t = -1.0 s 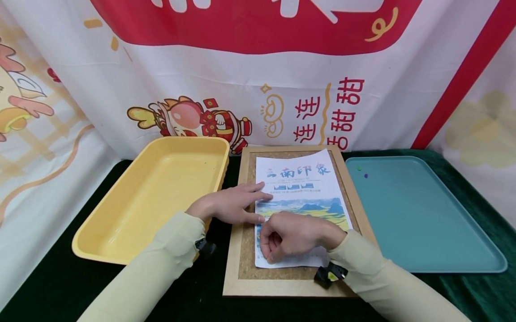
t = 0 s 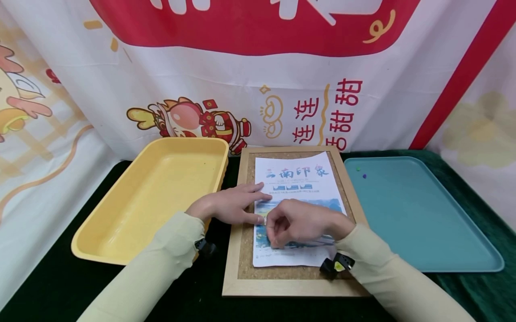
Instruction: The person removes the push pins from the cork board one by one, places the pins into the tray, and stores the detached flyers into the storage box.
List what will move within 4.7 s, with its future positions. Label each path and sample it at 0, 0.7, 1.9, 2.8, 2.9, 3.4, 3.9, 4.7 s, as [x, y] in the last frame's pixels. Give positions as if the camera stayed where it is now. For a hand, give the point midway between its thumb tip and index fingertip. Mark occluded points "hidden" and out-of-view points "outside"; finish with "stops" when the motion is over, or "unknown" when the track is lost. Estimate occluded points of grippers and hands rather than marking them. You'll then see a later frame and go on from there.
red push pin: hidden [267, 224] [287, 196] [311, 181] [313, 180] [330, 171] hidden hidden
right hand: [268, 243] [266, 225] [286, 198] [308, 181] [310, 179] [325, 171] [339, 167] [353, 167]

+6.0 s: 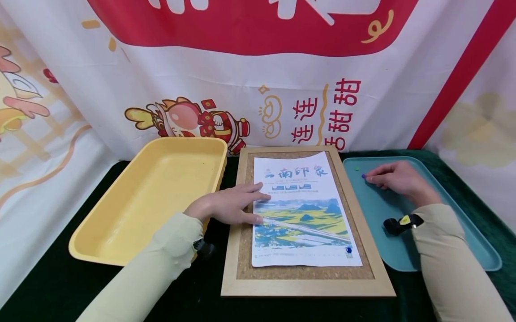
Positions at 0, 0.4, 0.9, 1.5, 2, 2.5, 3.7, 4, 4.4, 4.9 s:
right hand: [362, 175] [362, 176] [361, 174] [350, 169] [344, 191] [339, 226] [342, 251] [342, 251] [343, 253] [342, 246]

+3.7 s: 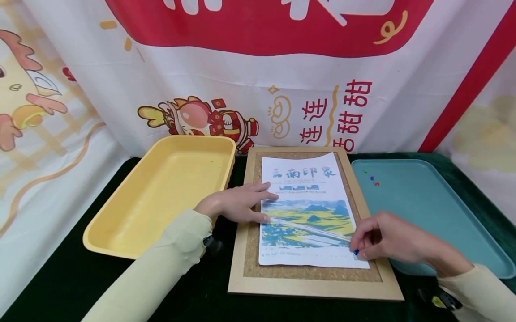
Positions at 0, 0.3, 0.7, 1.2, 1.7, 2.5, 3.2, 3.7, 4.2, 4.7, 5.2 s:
blue push pin: [356, 252] [355, 251] [356, 253] [352, 246] [351, 242] [350, 233] [364, 216] [374, 204] [379, 191] stops
right hand: [349, 252] [349, 253] [351, 255] [349, 248] [346, 242] [344, 232] [357, 214] [366, 203] [372, 190] [379, 188] [381, 185]

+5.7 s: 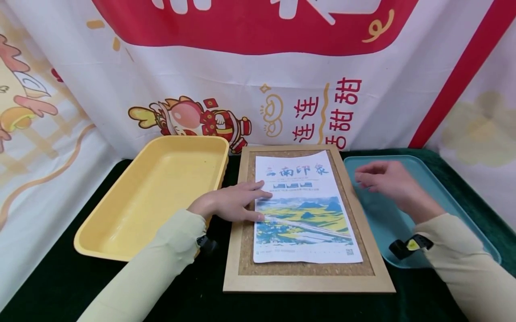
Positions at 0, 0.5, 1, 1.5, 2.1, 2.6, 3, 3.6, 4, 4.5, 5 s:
landscape picture flyer: [300, 202] [300, 202] [300, 202] [300, 203] [302, 191] [300, 180] [295, 180] [268, 171] [227, 169] [189, 170] hidden
right hand: [349, 172] [332, 173] [327, 174] [328, 177] [333, 169] [337, 164] [333, 163] [311, 152] [273, 151] [235, 152] unknown

